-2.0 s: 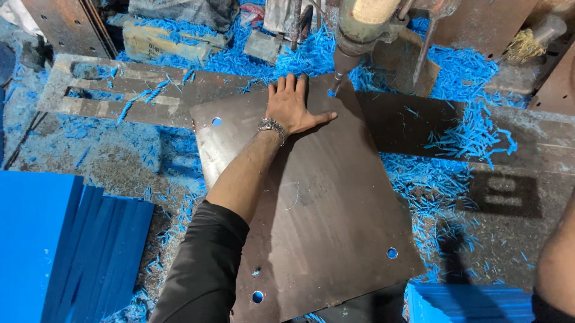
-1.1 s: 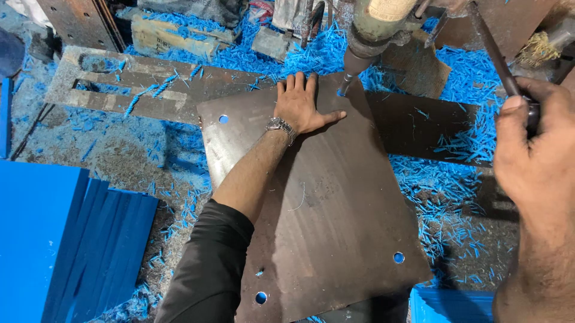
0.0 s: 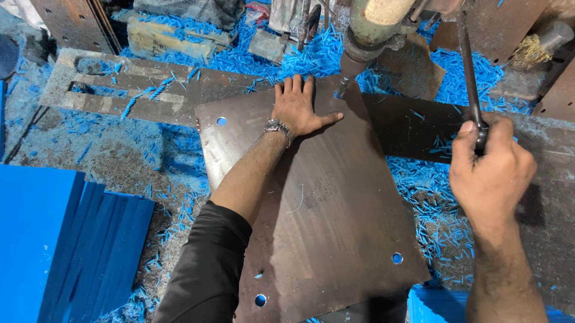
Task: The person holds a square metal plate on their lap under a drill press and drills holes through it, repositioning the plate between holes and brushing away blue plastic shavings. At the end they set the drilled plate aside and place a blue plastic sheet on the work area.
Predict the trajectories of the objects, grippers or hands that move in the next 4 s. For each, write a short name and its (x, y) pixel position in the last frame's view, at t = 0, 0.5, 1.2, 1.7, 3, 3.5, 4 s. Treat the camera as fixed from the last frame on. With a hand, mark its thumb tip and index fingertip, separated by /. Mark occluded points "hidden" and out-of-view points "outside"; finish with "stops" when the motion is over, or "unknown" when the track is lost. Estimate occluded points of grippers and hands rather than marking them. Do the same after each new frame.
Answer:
drill press feed lever: (470, 74) (467, 73) (461, 75) (455, 76) (449, 77) (444, 77) (440, 76)
right hand: (472, 128)/(484, 121) (467, 127)/(480, 120) (456, 132)/(467, 123) (447, 132)/(455, 126) (430, 128)/(440, 124) (423, 128)/(437, 122) (415, 125)/(431, 120)

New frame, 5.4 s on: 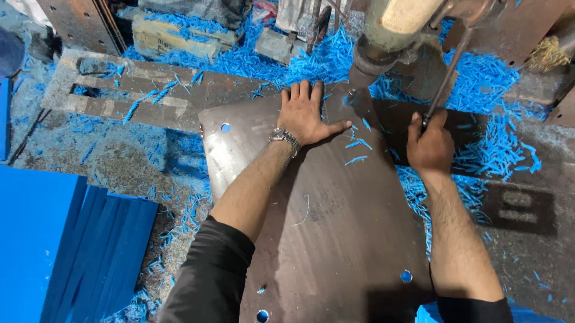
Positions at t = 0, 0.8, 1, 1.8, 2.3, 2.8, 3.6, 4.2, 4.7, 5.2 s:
drill press feed lever: (447, 76) (443, 66) (444, 64) (441, 57) (442, 52) (437, 48) (440, 44) (443, 36) (440, 44) (459, 58)
right hand: (416, 114)/(432, 114) (413, 97)/(432, 96) (411, 92)/(429, 91) (410, 81)/(434, 76) (413, 69)/(438, 60) (417, 64)/(441, 48) (445, 41)/(428, 30) (444, 36)/(431, 25) (428, 51)/(419, 46) outside/(569, 61)

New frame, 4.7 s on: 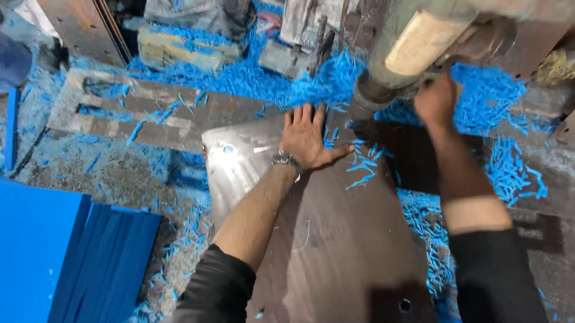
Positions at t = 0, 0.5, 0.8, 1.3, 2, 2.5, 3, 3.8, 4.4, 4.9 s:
square brown metal plate: (314, 228) (318, 226) (317, 227) (312, 238) (299, 241) (218, 241) (221, 227) (237, 247) (275, 239) (284, 229)
drill press feed lever: (449, 61) (469, 81) (476, 104) stops
left hand: (353, 145)/(319, 99) (356, 147)/(321, 101) (340, 134)/(317, 99) (282, 312)/(274, 280) outside (94, 293)/(72, 280) (120, 280)/(97, 275) (131, 241)/(119, 225) (170, 217)/(159, 199) (187, 194)/(164, 184)
right hand: (437, 68)/(428, 63) outside (524, 135)/(547, 113) (421, 310)/(439, 300) (392, 307)/(415, 316) outside (296, 200)/(300, 178) (354, 314)/(358, 281) (395, 309)/(396, 276) (402, 289)/(402, 258)

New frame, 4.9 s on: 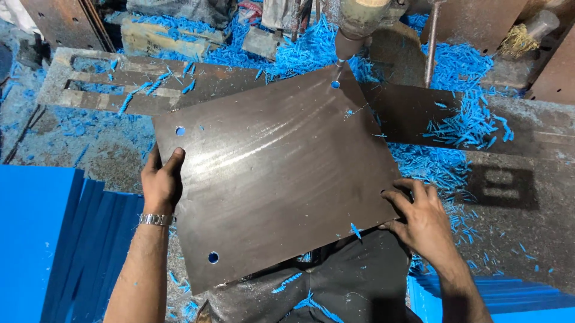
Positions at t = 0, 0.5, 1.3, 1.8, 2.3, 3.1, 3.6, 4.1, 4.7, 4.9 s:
square brown metal plate: (275, 175) (279, 175) (282, 175) stops
drill press feed lever: (432, 43) (432, 43) (432, 43) (432, 43) (450, 45) (481, 48) (477, 48) (465, 57) (461, 57) (459, 59)
left hand: (182, 145)/(160, 140) (190, 146)/(167, 139) (249, 131)/(229, 102) (329, 111)/(302, 73) stops
right hand: (386, 224)/(384, 196) (388, 221)/(387, 193) (401, 201)/(409, 167) unknown

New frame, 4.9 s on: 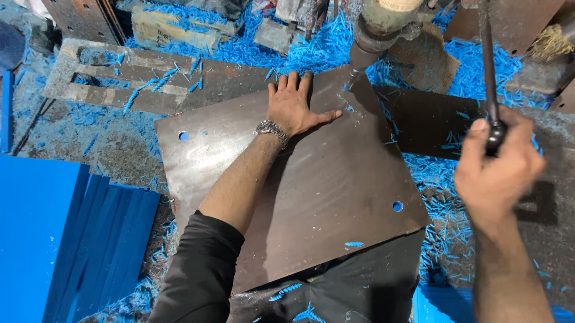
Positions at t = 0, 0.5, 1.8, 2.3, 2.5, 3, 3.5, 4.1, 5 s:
drill press feed lever: (489, 67) (484, 69) (467, 67) (466, 71) (462, 68) (455, 73) (455, 72) (453, 66) (446, 59)
right hand: (485, 123)/(503, 112) (476, 126)/(487, 121) (449, 128)/(456, 129) (444, 128)/(456, 124) (440, 127)/(451, 124) (426, 123)/(443, 120) (425, 122)/(443, 120) (417, 114)/(442, 112) (410, 98)/(437, 92)

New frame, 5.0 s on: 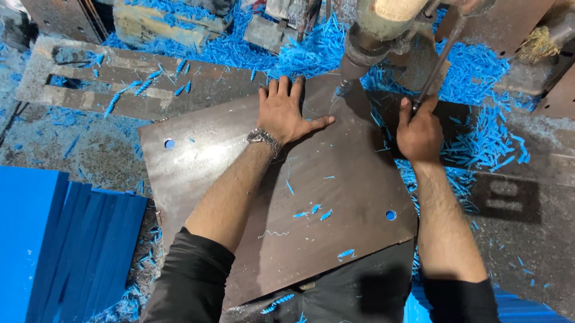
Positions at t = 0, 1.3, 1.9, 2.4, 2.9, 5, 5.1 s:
square brown metal plate: (278, 192) (279, 192) (279, 193) (280, 194) (280, 195) (283, 205) (283, 208)
drill press feed lever: (440, 61) (435, 50) (434, 45) (437, 40) (437, 32) (460, 51) (459, 50)
left hand: (330, 123)/(300, 77) (330, 122)/(299, 77) (329, 120)/(298, 75) (329, 120)/(298, 75) (329, 123)/(299, 80) (337, 139)/(303, 91) (338, 143)/(305, 94)
right hand: (403, 101)/(431, 95) (404, 73)/(426, 71) (406, 65)/(434, 55) (415, 56)/(436, 41) (421, 34)/(417, 22) outside outside

